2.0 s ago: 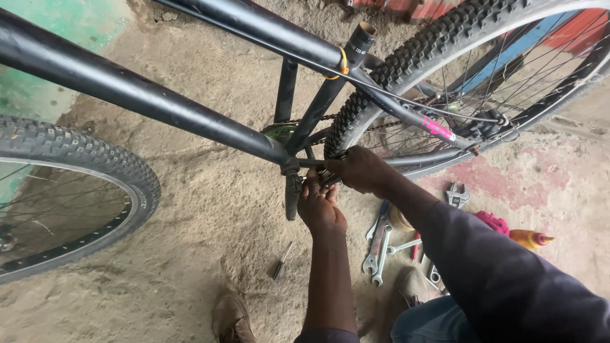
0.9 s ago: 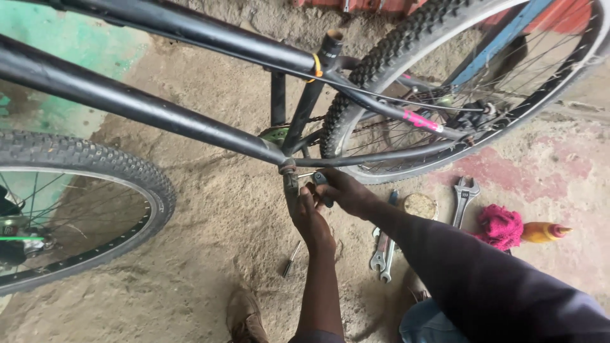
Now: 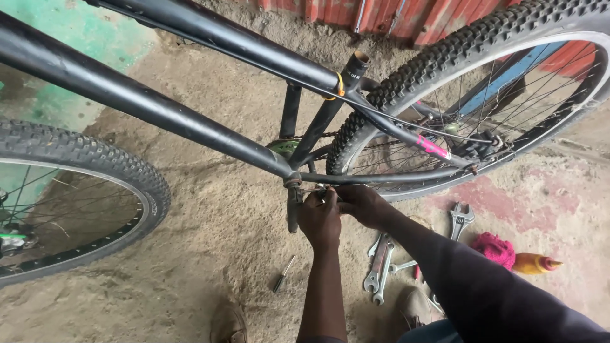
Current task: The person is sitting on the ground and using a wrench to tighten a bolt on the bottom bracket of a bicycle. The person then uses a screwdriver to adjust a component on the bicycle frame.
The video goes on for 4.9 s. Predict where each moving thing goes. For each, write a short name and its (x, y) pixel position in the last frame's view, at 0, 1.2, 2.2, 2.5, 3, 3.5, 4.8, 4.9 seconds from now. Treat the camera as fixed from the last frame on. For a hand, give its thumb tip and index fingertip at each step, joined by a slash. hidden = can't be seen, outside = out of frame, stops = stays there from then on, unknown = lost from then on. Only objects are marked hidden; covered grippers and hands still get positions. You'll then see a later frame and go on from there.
black folding hex key multi-tool: (337, 198) (333, 198) (327, 189) (326, 190) (326, 196) (328, 202) (335, 208) (333, 203)
left hand: (332, 190)/(332, 194) (313, 191)/(318, 184) (308, 187)/(310, 184) (307, 186)/(309, 184) (304, 188)/(308, 181) (308, 188)/(312, 182) (316, 198)/(317, 194) (313, 192)/(311, 185)
right hand: (327, 209)/(334, 206) (335, 183)/(329, 196) (324, 167)/(326, 193) (321, 170)/(326, 193) (323, 180)/(322, 199) (324, 209)/(325, 191) (330, 198)/(327, 206) (331, 186)/(327, 204)

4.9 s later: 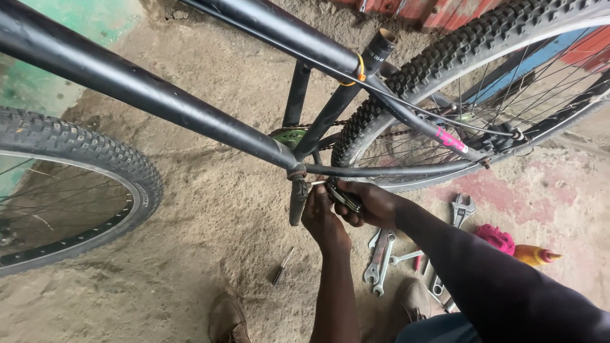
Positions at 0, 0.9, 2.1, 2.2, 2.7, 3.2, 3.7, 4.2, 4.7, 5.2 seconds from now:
left hand: (321, 186)/(319, 178) (316, 181)/(321, 185) (296, 187)/(303, 186) (294, 186)/(294, 185) (317, 186)/(323, 181) (337, 178)/(316, 179) (339, 182)/(321, 178) (338, 183)/(323, 180) (296, 193)/(306, 205) (289, 178)/(304, 185)
right hand: (341, 179)/(336, 199) (340, 175)/(338, 199) (336, 175)/(330, 197) (335, 178)/(331, 201) (334, 185)/(332, 203) (337, 199)/(333, 185) (334, 203)/(331, 195) (336, 202)/(332, 193) (338, 187)/(321, 188) (335, 176)/(324, 193)

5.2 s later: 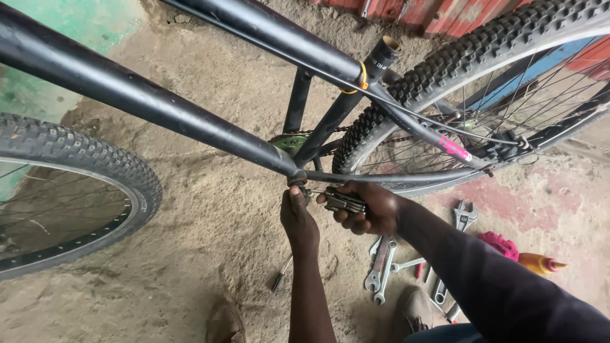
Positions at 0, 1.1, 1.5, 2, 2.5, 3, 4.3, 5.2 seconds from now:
black folding hex key multi-tool: (345, 202) (350, 204) (361, 221) (365, 211) (356, 207) (355, 204) (353, 221) (347, 216)
left hand: (293, 187)/(308, 194) (298, 176)/(306, 193) (311, 183)/(309, 195) (319, 180)/(322, 189) (313, 177)/(317, 189) (313, 177)/(319, 193) (310, 177)/(315, 187) (309, 180)/(313, 186)
right hand: (339, 186)/(328, 203) (340, 186)/(333, 209) (349, 200)/(335, 212) (359, 189)/(342, 194) (346, 187)/(336, 202) (346, 187)/(332, 205) (360, 202)/(347, 207) (340, 189)/(331, 198)

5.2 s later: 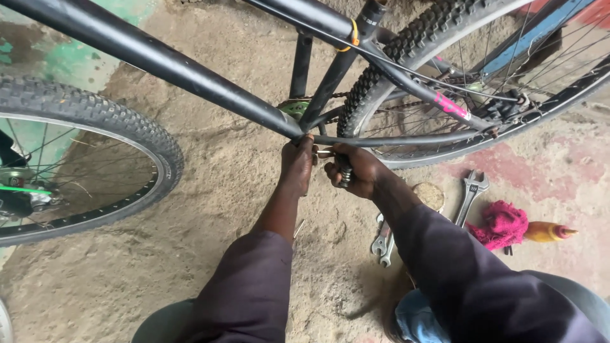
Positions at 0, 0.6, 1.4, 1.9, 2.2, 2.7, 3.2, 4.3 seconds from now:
black folding hex key multi-tool: (344, 170) (343, 170) (337, 162) (341, 172) (339, 183) (342, 174) (347, 163) (338, 163)
right hand: (338, 144)/(330, 153) (333, 145)/(327, 155) (323, 164)/(322, 163) (326, 174)/(330, 157) (342, 159)/(331, 162) (330, 149)/(326, 160) (329, 146)/(327, 160) (338, 159)/(339, 158)

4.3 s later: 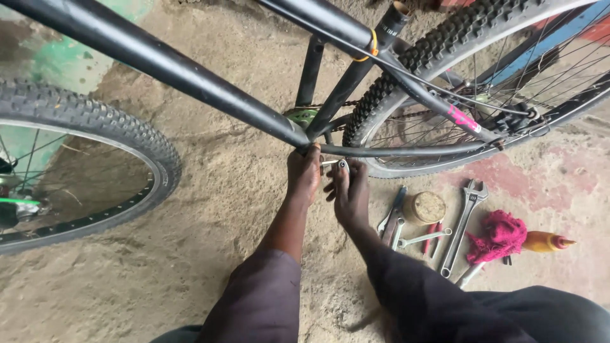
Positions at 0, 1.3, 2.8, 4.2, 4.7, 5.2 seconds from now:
black folding hex key multi-tool: (343, 171) (360, 178) (352, 152) (344, 172) (355, 188) (349, 167)
left hand: (315, 146)/(320, 157) (341, 175)/(356, 182) (327, 150)/(333, 159) (335, 162)/(332, 153) (348, 170)/(354, 172) (329, 159)/(334, 166)
right hand: (344, 168)/(343, 165) (350, 179)/(360, 172) (340, 148)/(353, 146) (331, 181)/(332, 178) (348, 193)/(359, 198) (348, 162)/(348, 170)

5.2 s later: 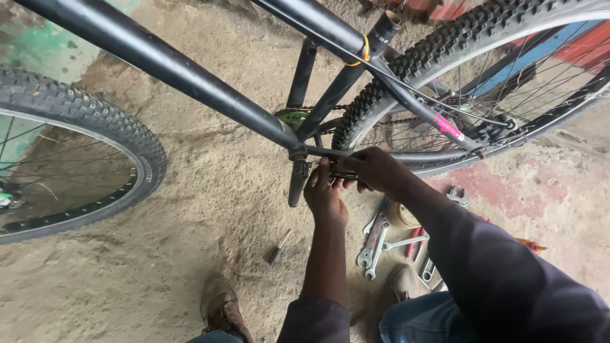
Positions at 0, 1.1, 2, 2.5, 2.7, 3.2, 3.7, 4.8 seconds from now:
black folding hex key multi-tool: (343, 170) (344, 169) (337, 179) (349, 192) (338, 206) (314, 213) (311, 203) hidden
left hand: (323, 161)/(328, 168) (322, 163)/(327, 168) (327, 164)/(329, 159) (341, 175)/(344, 179) (329, 179)/(339, 180) (301, 193)/(313, 192) (304, 185)/(310, 188) (321, 190)/(313, 193)
right hand: (343, 164)/(342, 173) (333, 164)/(340, 164) (330, 195)/(341, 179) (337, 197)/(333, 202) (329, 198)/(329, 195) (325, 201)/(320, 208) (313, 194)/(313, 199) (308, 183)/(310, 197)

